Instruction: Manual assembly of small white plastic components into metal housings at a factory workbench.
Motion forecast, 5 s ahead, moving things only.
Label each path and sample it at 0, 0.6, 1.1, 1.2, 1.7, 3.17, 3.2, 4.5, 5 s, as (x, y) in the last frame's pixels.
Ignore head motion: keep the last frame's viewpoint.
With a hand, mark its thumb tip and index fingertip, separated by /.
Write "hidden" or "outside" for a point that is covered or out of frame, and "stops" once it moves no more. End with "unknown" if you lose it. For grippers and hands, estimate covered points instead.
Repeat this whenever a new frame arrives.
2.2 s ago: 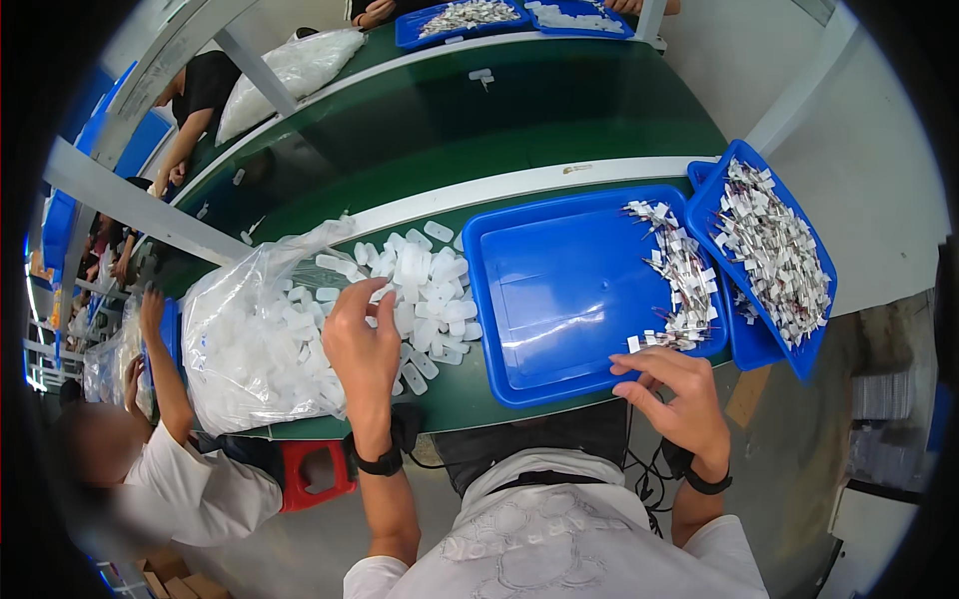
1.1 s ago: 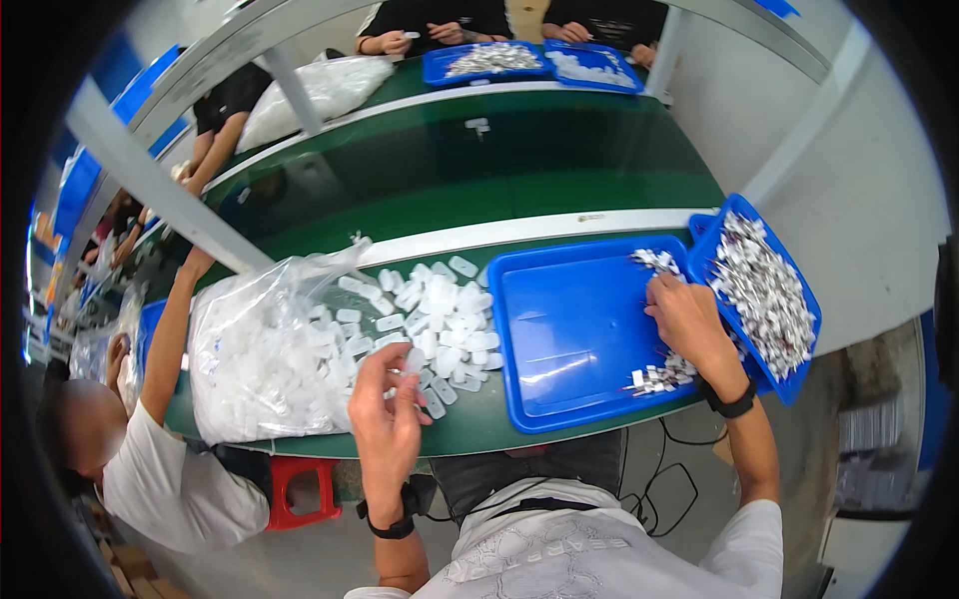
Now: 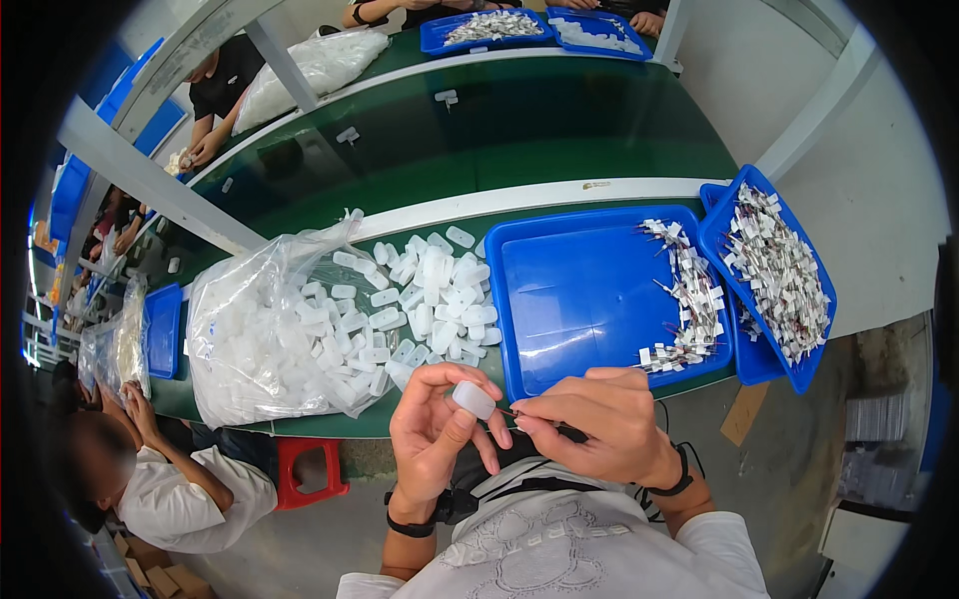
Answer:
translucent white plastic housing: (474, 398) (509, 422) (505, 418) (499, 420) (509, 438) (541, 432) (541, 432) (355, 118) (355, 118)
small white component with wires: (521, 416) (532, 414) (519, 419) (515, 421) (524, 434) (547, 419) (547, 418) hidden hidden
left hand: (468, 407)/(467, 376) (505, 431)/(503, 399) (510, 432)/(501, 402) (506, 431)/(496, 403) (516, 448)/(496, 413) (533, 441)/(527, 415) (534, 441)/(529, 415) (408, 299)/(403, 298) (388, 337)/(397, 327)
right hand: (533, 418)/(529, 410) (530, 426)/(531, 409) (534, 421)/(534, 415) (531, 423)/(531, 419) (530, 430)/(531, 421) (571, 423)/(557, 423) (571, 423)/(557, 424) (629, 390)/(629, 374) (665, 301)/(675, 283)

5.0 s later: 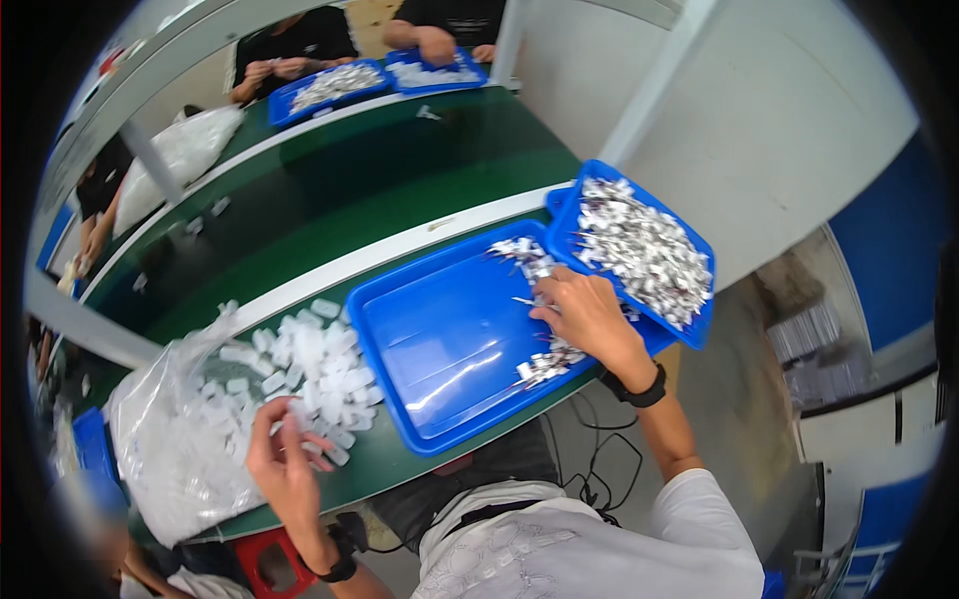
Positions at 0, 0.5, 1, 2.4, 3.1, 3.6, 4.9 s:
translucent white plastic housing: (298, 410) (320, 452) (345, 463) (379, 463) (403, 465) (414, 470) (411, 456)
small white component with wires: hidden (547, 281) (514, 353) (457, 450) (428, 466) (445, 462) (425, 459)
left hand: (289, 416)/(295, 404) (300, 464)/(307, 441) (329, 464)/(344, 442) (376, 470)/(378, 442) (420, 479)/(394, 440) (433, 478)/(403, 445) (424, 462)/(404, 448)
right hand: (541, 313)/(547, 293) (548, 302)/(555, 296) (527, 348)/(525, 337) (456, 446)/(451, 438) (427, 466)/(426, 454) (432, 464)/(425, 454) (449, 456)/(438, 452)

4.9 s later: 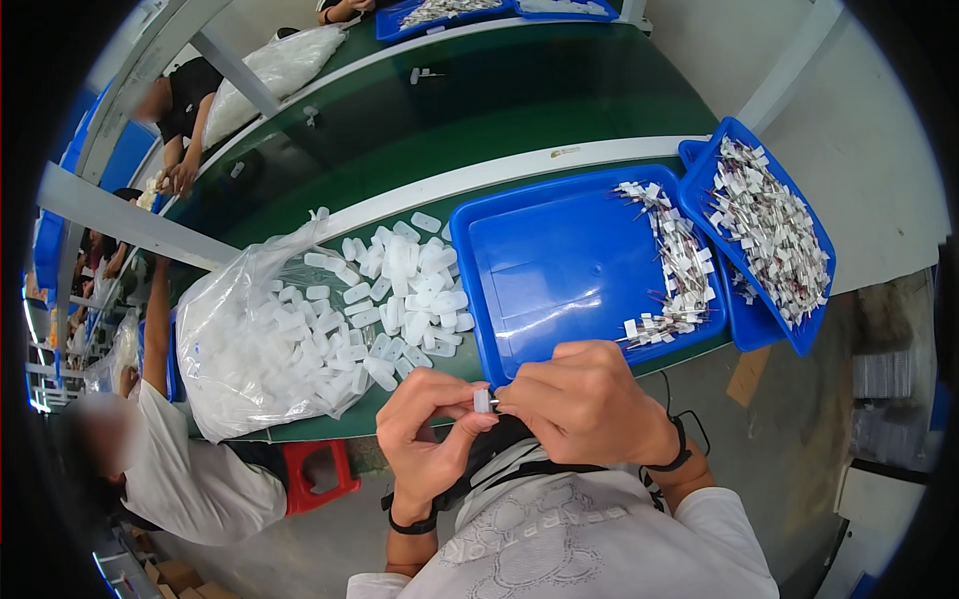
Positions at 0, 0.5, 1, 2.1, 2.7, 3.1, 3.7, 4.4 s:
translucent white plastic housing: (481, 400) (243, 200) stops
small white component with wires: (494, 401) (238, 207) stops
translucent white plastic housing: hidden hidden hidden (442, 368) (483, 400) (477, 403) (468, 407) (459, 414)
small white component with wires: hidden hidden hidden (633, 203) (553, 386) (543, 390) (557, 392) (522, 421)
left hand: (493, 409)/(475, 390) (367, 268)/(348, 260) (388, 284)/(369, 292) (450, 389)/(422, 385) (488, 405)/(498, 382) (486, 406)/(487, 385) (473, 414)/(456, 376) (456, 434)/(446, 382)
right hand: (521, 407)/(511, 402) (599, 379)/(600, 346) (637, 353)/(639, 335) (638, 222)/(646, 215) (551, 387)/(545, 374) (542, 384)/(537, 368) (542, 386)/(538, 371) (514, 416)/(513, 407)

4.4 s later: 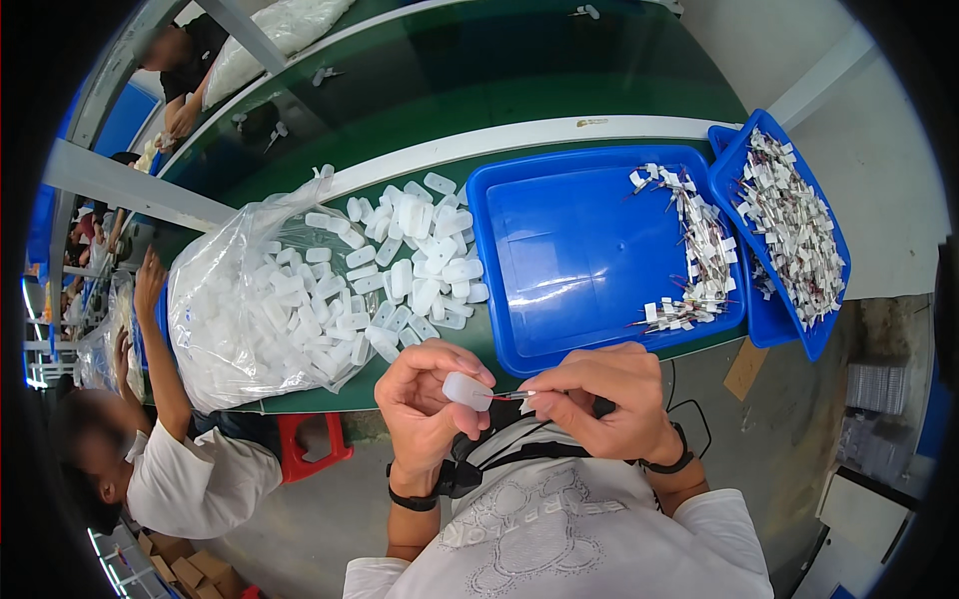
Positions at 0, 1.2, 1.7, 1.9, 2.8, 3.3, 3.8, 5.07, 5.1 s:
translucent white plastic housing: (468, 391) (504, 403) (494, 401) (497, 402) (304, 98) stops
small white component with wires: (527, 398) (542, 387) (502, 397) (499, 400) (306, 108) stops
translucent white plastic housing: hidden hidden hidden hidden hidden hidden (414, 251) (451, 362) (453, 365)
small white component with wires: hidden hidden hidden hidden hidden (630, 180) (631, 206) (528, 382) (526, 382)
left hand: (471, 417)/(458, 357) (531, 414)/(513, 372) (506, 419)/(479, 378) (503, 420)/(474, 380) (382, 216)/(345, 189) (433, 294)/(423, 262) (435, 284)/(432, 251) (463, 374)/(457, 337) (465, 375)/(460, 339)
right hand: (531, 398)/(532, 389) (530, 393)/(531, 380) (520, 399)/(527, 399) (517, 402)/(526, 402) (616, 338)/(625, 291) (646, 182)/(634, 176) (641, 215)/(644, 206) (534, 385)/(537, 369) (533, 387)/(537, 371)

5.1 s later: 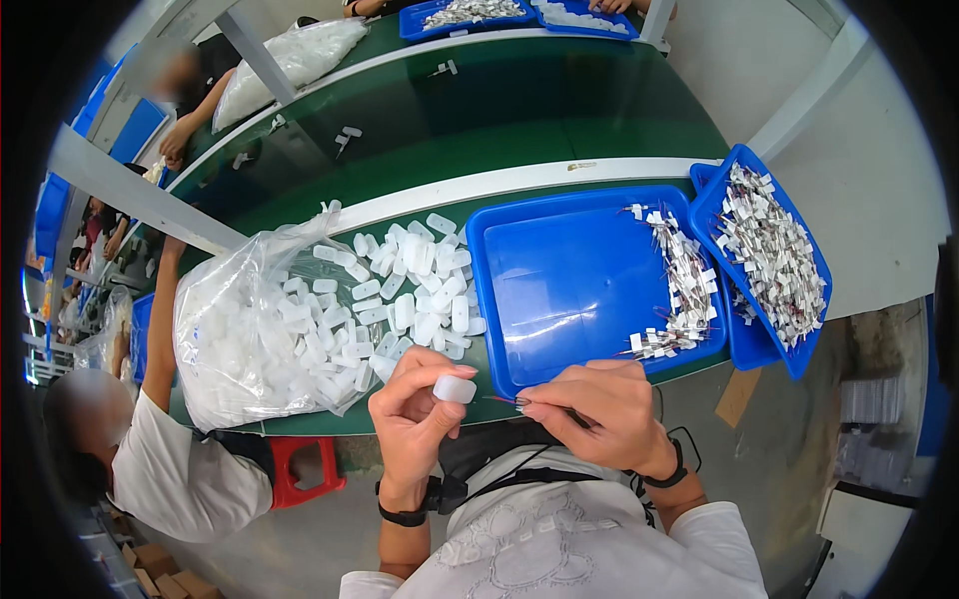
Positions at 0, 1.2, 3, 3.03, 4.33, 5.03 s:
translucent white plastic housing: (454, 389) (486, 402) hidden hidden hidden hidden
small white component with wires: (521, 404) (502, 407) hidden hidden hidden hidden
small white component with wires: hidden hidden (674, 291) (681, 289) (579, 360) (557, 367)
left hand: (465, 399)/(461, 366) (505, 427)/(489, 384) (429, 308)/(422, 287) (429, 307)/(424, 286) (445, 390)/(450, 332) unknown
right hand: (528, 409)/(531, 394) (513, 413)/(517, 399) (680, 303)/(683, 294) (686, 291)/(690, 284) (582, 363)/(582, 343) (563, 364)/(535, 359)

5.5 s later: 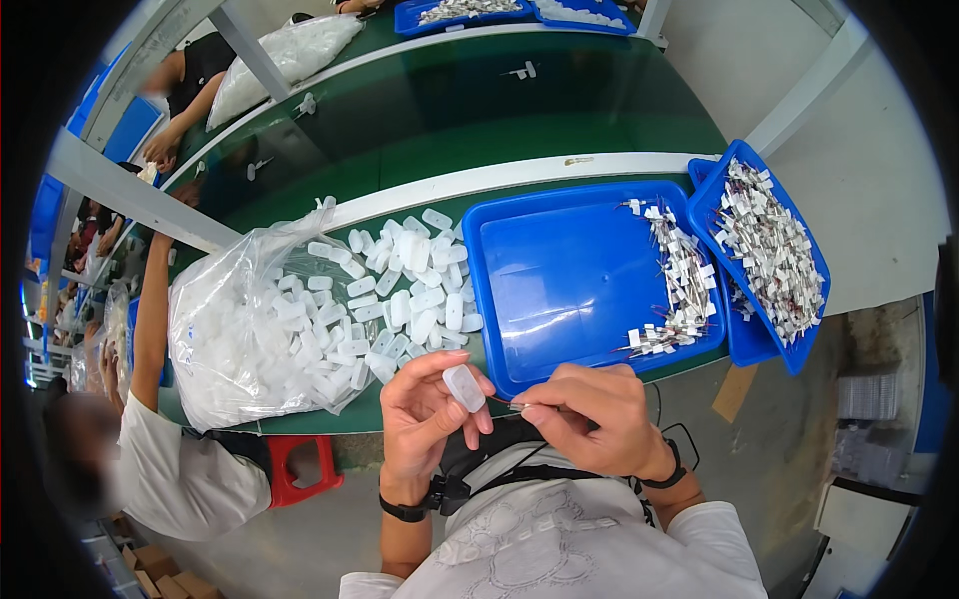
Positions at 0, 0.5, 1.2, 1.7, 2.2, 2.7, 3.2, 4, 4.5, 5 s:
translucent white plastic housing: (463, 388) (471, 369) (460, 371) (473, 383) (476, 378) (495, 385) (495, 391) (499, 397) (402, 247) (322, 156)
small white component with wires: (521, 404) (546, 390) (542, 381) (521, 390) (519, 392) (524, 392) (514, 396) (513, 399) (413, 254) hidden
left hand: (459, 406)/(459, 348) (478, 388)/(459, 338) (472, 381)/(467, 346) (475, 391)/(477, 355) (480, 387)/(478, 344) (499, 399)/(500, 358) (498, 401)/(490, 372) (504, 403)/(496, 386) (414, 258)/(395, 233) (389, 329)/(390, 294)
right hand: (526, 412)/(519, 397) (549, 392)/(532, 376) (549, 380)/(537, 375) (534, 391)/(527, 381) (533, 393)/(526, 384) (530, 397)/(524, 380) (524, 401)/(525, 395) (529, 405)/(546, 410) (597, 367)/(602, 316) (661, 332)/(663, 319)

